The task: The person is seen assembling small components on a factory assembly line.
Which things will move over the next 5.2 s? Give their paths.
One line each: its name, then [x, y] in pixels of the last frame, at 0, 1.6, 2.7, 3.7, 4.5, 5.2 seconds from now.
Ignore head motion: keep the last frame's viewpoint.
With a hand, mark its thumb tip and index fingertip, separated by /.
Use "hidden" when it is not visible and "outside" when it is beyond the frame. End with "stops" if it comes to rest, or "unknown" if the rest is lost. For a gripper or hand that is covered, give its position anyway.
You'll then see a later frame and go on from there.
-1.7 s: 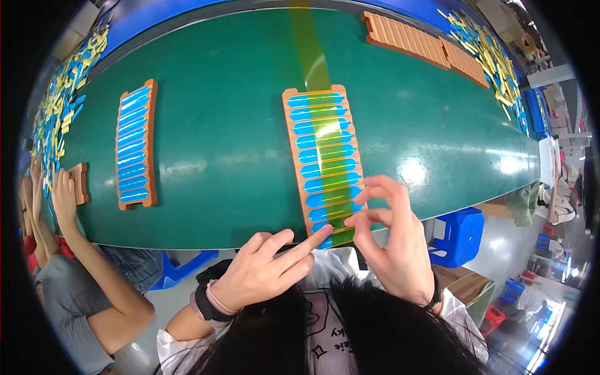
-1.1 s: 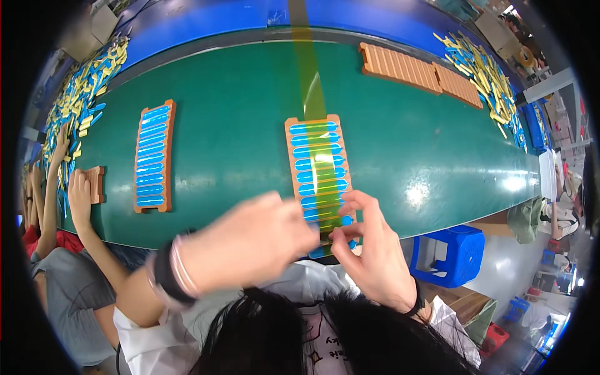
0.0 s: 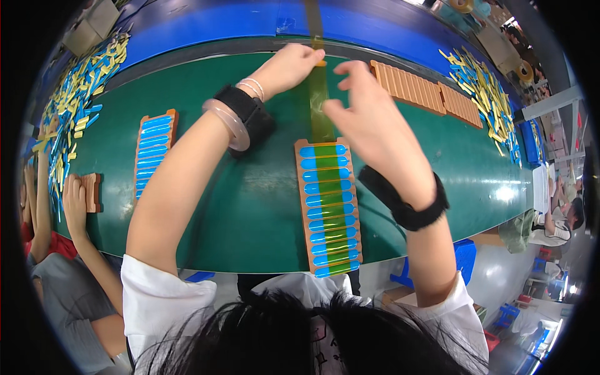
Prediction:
orange grooved tray: [155, 150] [154, 173] [295, 189] stops
yellow tape strip with blue pieces: [329, 206] [274, 208] [341, 279] [353, 274] [343, 279] [343, 277]
left hand: [322, 57]/[320, 59] [174, 224]/[116, 206] [274, 250]/[247, 197] [291, 178]/[310, 118] [284, 192]/[295, 136] [278, 137]/[284, 91]
right hand: [335, 101]/[350, 74] [290, 140]/[309, 142] [349, 278]/[350, 279] [363, 273]/[363, 270] [352, 276]/[351, 273] [350, 275]/[350, 273]

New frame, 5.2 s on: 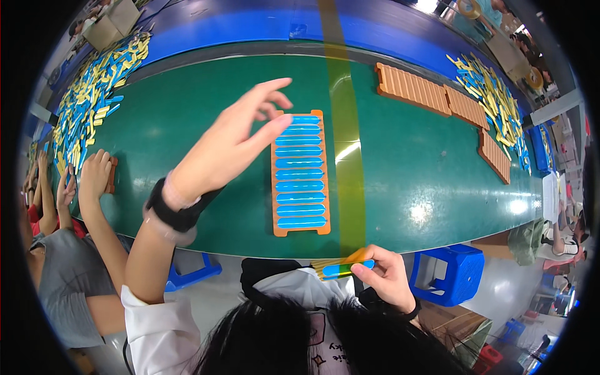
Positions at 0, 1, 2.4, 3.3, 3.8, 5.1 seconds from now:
orange grooved tray: [300, 173] [300, 173] [315, 199] [323, 186] stops
yellow tape strip with blue pieces: [345, 268] [344, 268] [327, 272] [329, 249] [328, 203] [323, 184]
left hand: [288, 124]/[296, 86] [289, 128]/[288, 126] [298, 273]/[287, 235] [297, 258]/[302, 267] [299, 268]/[297, 269] [315, 44]/[322, 49]
right hand: [352, 267]/[352, 265] [350, 266]/[350, 264] [342, 268]/[350, 254] [341, 254]/[361, 248] [392, 236]/[396, 232] [309, 222]/[344, 203]

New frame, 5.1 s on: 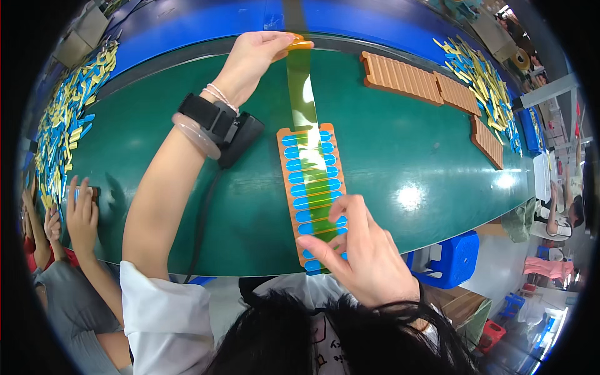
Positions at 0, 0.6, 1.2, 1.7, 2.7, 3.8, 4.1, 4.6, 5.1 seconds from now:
orange grooved tray: [487, 142] [487, 142] [487, 142] [487, 142] [487, 142] [487, 142] [485, 144] [500, 153] [497, 162]
orange grooved tray: [312, 192] [312, 192] [317, 196] [207, 120] [142, 87] stops
orange grooved tray: [457, 95] [457, 95] [457, 95] [457, 95] [457, 95] [457, 95] [457, 95] [472, 92] [524, 144]
yellow tape strip with blue pieces: [314, 197] [320, 199] [396, 181] [338, 201] [328, 202] [332, 177] stops
left hand: [292, 35]/[301, 40] [294, 12]/[307, 29] [299, 143]/[337, 129] [189, 107]/[202, 92] [288, 149]/[309, 151] [364, 93]/[383, 42] [395, 100]/[401, 51] [445, 92]/[470, 62] [497, 151]/[524, 81]
right hand: [303, 242]/[339, 215] [332, 78]/[354, 61] [432, 166]/[402, 141] [348, 192]/[334, 171] [337, 193]/[323, 150] [497, 183]/[513, 154] [491, 177]/[500, 143] [494, 193]/[519, 165] [487, 183]/[502, 156]

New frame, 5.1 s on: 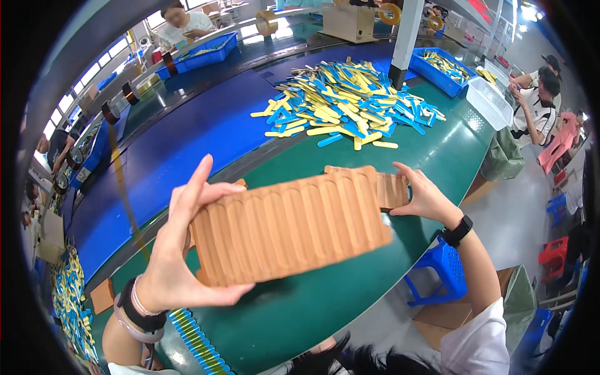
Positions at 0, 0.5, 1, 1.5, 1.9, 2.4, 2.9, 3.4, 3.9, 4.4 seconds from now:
orange grooved tray: [382, 189] [451, 244] [396, 362] [369, 204] [360, 200] [360, 200] [358, 195] [226, 133] [219, 141] [219, 141]
orange grooved tray: [234, 186] [234, 186] [234, 186] [234, 186] [234, 186] [234, 186] [234, 186] [193, 222] [208, 209] [263, 191]
orange grooved tray: [291, 228] [283, 357] outside outside outside [255, 325] [276, 225] [282, 234] [273, 238] [353, 202]
left hand: [246, 279]/[211, 156] outside/[163, 297] outside/[122, 365] outside/[127, 365] outside/[139, 356] [240, 358]/[183, 294] [261, 260]/[238, 208] [220, 244]/[205, 204] [221, 234]/[210, 196] [274, 220]/[254, 163]
right hand: [397, 212]/[397, 165] [472, 266]/[542, 207] [449, 365]/[546, 235] [400, 229]/[431, 172] [379, 225]/[402, 184] [379, 228]/[400, 187] [385, 223]/[401, 173] [257, 140]/[236, 97] [305, 256]/[271, 205] [380, 228]/[373, 174]

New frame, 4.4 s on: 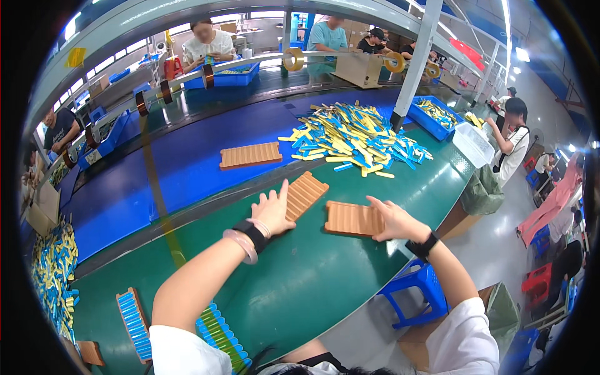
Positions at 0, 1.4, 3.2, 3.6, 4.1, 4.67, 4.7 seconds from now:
orange grooved tray: [358, 219] [303, 217] stops
orange grooved tray: [135, 324] [135, 324] [189, 336] [223, 348] [225, 338] [220, 338] [220, 338]
yellow tape strip with blue pieces: [220, 337] [235, 324] outside outside outside [274, 369] [275, 369]
left hand: [294, 228]/[284, 180] [181, 357]/[132, 351] outside/[190, 359] outside outside/[227, 366] outside outside
right hand: [378, 239]/[375, 199] [200, 293]/[211, 290] outside outside/[265, 372] outside/[282, 366] stops

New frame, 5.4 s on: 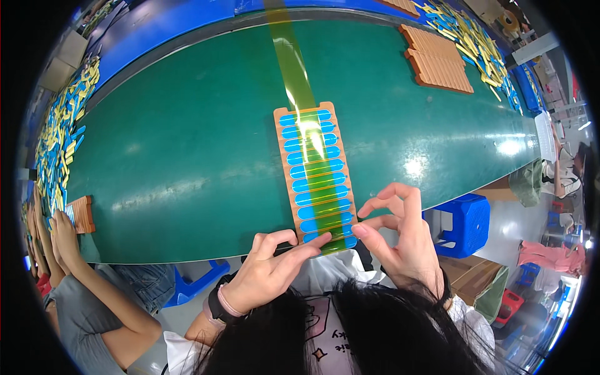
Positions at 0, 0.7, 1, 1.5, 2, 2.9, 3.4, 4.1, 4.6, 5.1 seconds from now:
orange grooved tray: [315, 173] [315, 173] [315, 173] [315, 173] [315, 173] [315, 173] [315, 173] [187, 110] [112, 110] [36, 131]
yellow tape strip with blue pieces: [319, 183] [318, 181] [318, 180] [325, 176] [317, 168] [312, 168] [333, 127] [339, 171] [336, 183] [336, 183]
left hand: [300, 259]/[314, 244] [299, 264]/[306, 255] [299, 262]/[305, 254] [288, 119]/[289, 94] [285, 6]/[293, 14] outside outside [205, 103]/[218, 87] [117, 120]/[118, 90] [302, 143]/[317, 91]
right hand: [350, 231]/[383, 197] [334, 232]/[365, 196] [323, 235]/[352, 201] [325, 231]/[356, 202] [312, 240]/[344, 205] [328, 60]/[352, 35] [379, 79]/[329, 75] [362, 127]/[343, 122] [364, 78]/[365, 80] unknown

